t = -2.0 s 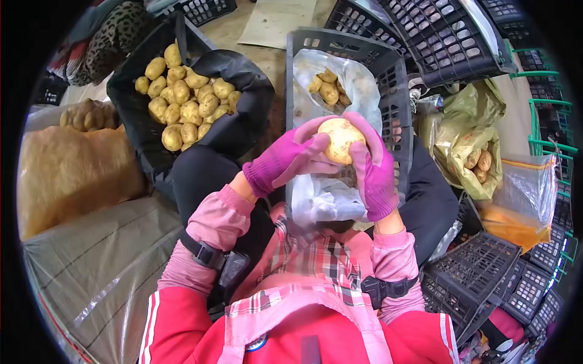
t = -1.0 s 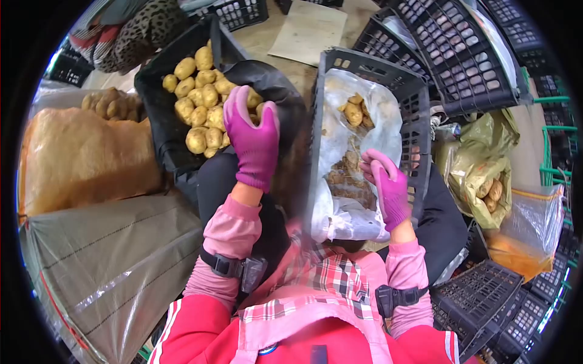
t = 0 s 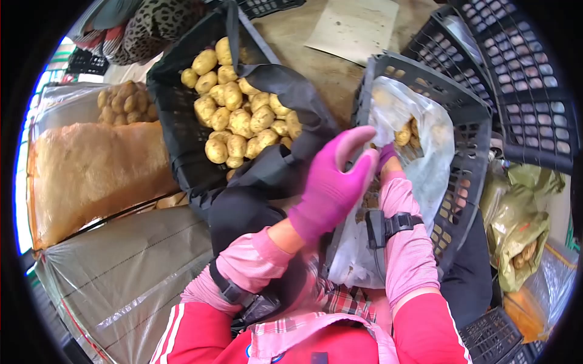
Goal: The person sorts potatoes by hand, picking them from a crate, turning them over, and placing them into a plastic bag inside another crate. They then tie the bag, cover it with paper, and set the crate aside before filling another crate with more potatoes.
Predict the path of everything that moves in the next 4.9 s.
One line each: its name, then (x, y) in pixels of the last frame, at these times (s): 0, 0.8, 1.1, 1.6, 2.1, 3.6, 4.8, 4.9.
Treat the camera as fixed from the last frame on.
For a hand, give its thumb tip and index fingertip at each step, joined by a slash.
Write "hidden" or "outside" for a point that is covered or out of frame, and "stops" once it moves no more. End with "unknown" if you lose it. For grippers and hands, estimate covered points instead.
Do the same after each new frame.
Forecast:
oval yellow potato: hidden hidden hidden (413, 204) (359, 243) hidden (245, 153) (245, 153)
large oval yellow potato: hidden hidden (389, 152) (463, 217) (441, 274) (264, 241) (365, 272) (369, 274)
left hand: (373, 154)/(371, 131) (385, 177)/(384, 153) (381, 166)/(383, 149) (390, 179)/(393, 177) (368, 206)/(396, 217) (224, 190)/(266, 169) (342, 239)/(372, 216) (342, 238)/(375, 217)
right hand: (382, 125)/(367, 125) (388, 131)/(369, 141) (394, 147)/(374, 146) (482, 232)/(450, 191) (414, 289)/(467, 239) (435, 236)/(436, 216) (365, 293)/(399, 230) (363, 292)/(408, 232)

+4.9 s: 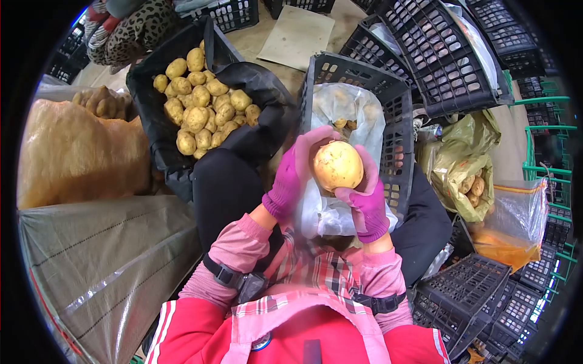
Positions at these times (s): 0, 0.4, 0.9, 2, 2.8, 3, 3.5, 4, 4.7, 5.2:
large oval yellow potato: (338, 167) (339, 164) (330, 161) (236, 120) (229, 89) stops
left hand: (311, 142)/(331, 132) (318, 145)/(336, 152) (320, 152)/(325, 129) (233, 116)/(214, 79) (236, 92)/(240, 68) (291, 75)/(286, 62) (347, 153)/(340, 141) (332, 69)/(320, 59) (346, 141)/(339, 129) (346, 137)/(341, 126)
right hand: (338, 190)/(357, 148) (334, 186)/(360, 146) (343, 171)/(354, 139) (379, 180)/(379, 161) (383, 166)/(381, 153) (362, 160)/(361, 148) (350, 132)/(358, 122) (358, 116)/(363, 103) (351, 119)/(351, 99) (347, 124)/(355, 102)

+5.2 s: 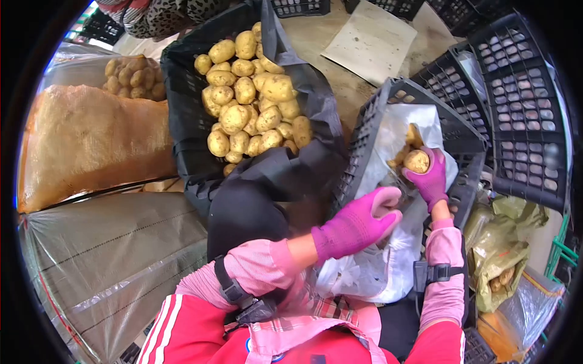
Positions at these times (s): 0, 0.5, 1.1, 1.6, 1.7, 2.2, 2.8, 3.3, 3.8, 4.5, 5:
speckled yellow potato: (416, 162) (436, 240) (423, 256) (415, 265) (409, 267) (406, 275) (487, 342) hidden hidden hidden hidden
small blemished potato: hidden (414, 220) (378, 274) (365, 290) (361, 292) (355, 301) (370, 224) (408, 355) outside (408, 347) outside
left hand: (399, 217)/(399, 193) (404, 201)/(415, 201) (413, 254)/(422, 234) (400, 288)/(420, 236) (394, 289)/(416, 242) (382, 294)/(417, 257) (381, 200)/(395, 202) outside/(427, 328) outside (399, 353)/(408, 320) outside/(394, 354)
right hand: (406, 172)/(423, 149) (446, 261)/(439, 209) (416, 282)/(448, 231) (415, 299)/(447, 240) (427, 298)/(447, 240) (426, 306)/(450, 249) (483, 354)/(507, 327) unknown

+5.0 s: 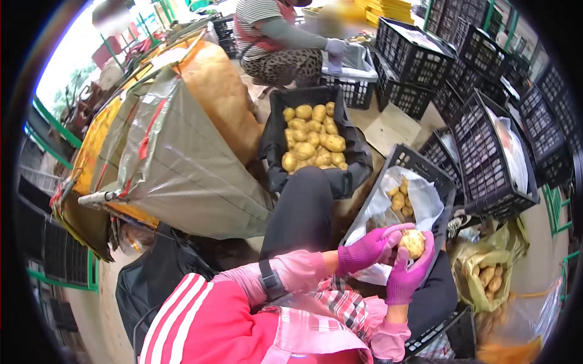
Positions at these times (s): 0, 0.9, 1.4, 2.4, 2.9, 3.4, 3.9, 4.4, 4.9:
small blemished potato: (412, 243) (128, 93) hidden hidden hidden hidden hidden hidden hidden
pale yellow potato: hidden hidden (392, 235) (404, 210) (398, 204) (421, 210) (219, 111) hidden hidden
small brown-spotted potato: hidden hidden hidden hidden hidden (408, 203) (413, 230) (418, 245) (417, 244)
left hand: (403, 232)/(411, 230) (128, 107)/(137, 82) (381, 192)/(395, 190) (397, 212)/(399, 210) (397, 214)/(399, 212) (401, 210)/(405, 204) (193, 104)/(224, 91) (395, 233)/(399, 216) (407, 257)/(419, 226)
right hand: (402, 248)/(428, 233) (401, 249)/(413, 230) (391, 258)/(400, 246) (394, 211)/(405, 212) (390, 208)/(400, 202) (426, 213)/(421, 200) (410, 235)/(417, 215) (402, 254)/(425, 228) (415, 250)/(429, 231)

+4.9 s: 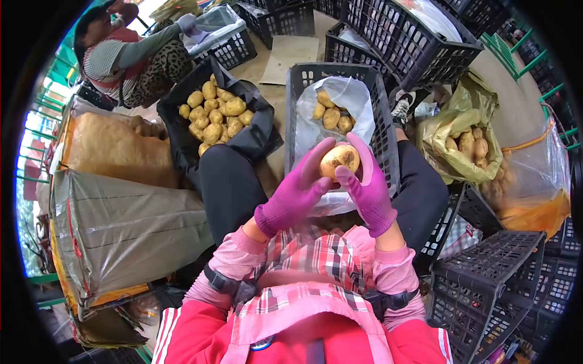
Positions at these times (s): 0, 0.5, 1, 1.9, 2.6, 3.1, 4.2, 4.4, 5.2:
small brown-spotted potato: (340, 161) (334, 161) (327, 157) (323, 146) (312, 143) hidden hidden hidden hidden
left hand: (334, 182)/(330, 139) (328, 189)/(325, 141) (323, 178)/(321, 138) (321, 162)/(312, 130) (316, 161)/(309, 122) (236, 122)/(238, 116) (308, 133)/(310, 123) (308, 134)/(307, 126) (292, 120)/(303, 124)
right hand: (336, 171)/(352, 136) (327, 155)/(341, 140) (336, 156)/(327, 142) (325, 152)/(329, 131) (312, 158)/(323, 119) (313, 158)/(317, 149) (345, 125)/(344, 114) (340, 132)/(345, 119) (327, 120)/(338, 114)

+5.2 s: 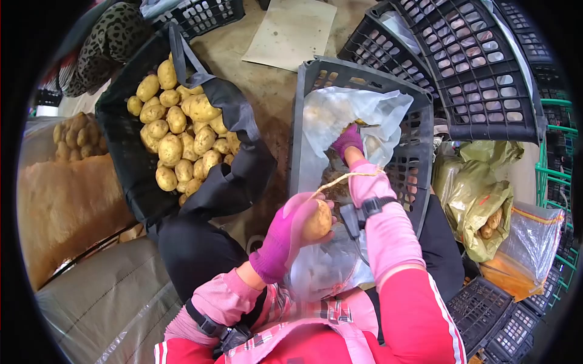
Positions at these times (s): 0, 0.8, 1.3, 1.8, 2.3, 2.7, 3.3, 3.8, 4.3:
small tan potato: (315, 219) hidden hidden hidden hidden hidden (338, 357) outside outside
large long scuffed potato: hidden (407, 278) (374, 341) (375, 343) (389, 346) (385, 353) (383, 343) (377, 352) (375, 356)
left hand: (311, 202)/(324, 198) (320, 251)/(316, 228) outside/(372, 337) (371, 353)/(366, 323) (381, 353)/(373, 332) (381, 360)/(364, 339) (369, 355)/(373, 319) outside/(376, 332) outside/(373, 341)
right hand: (336, 136)/(351, 127) (445, 299)/(424, 245) (407, 326)/(372, 316) (399, 352)/(379, 326) (409, 358)/(389, 328) outside/(383, 333) (364, 361)/(405, 326) (379, 363)/(405, 328) outside/(405, 327)

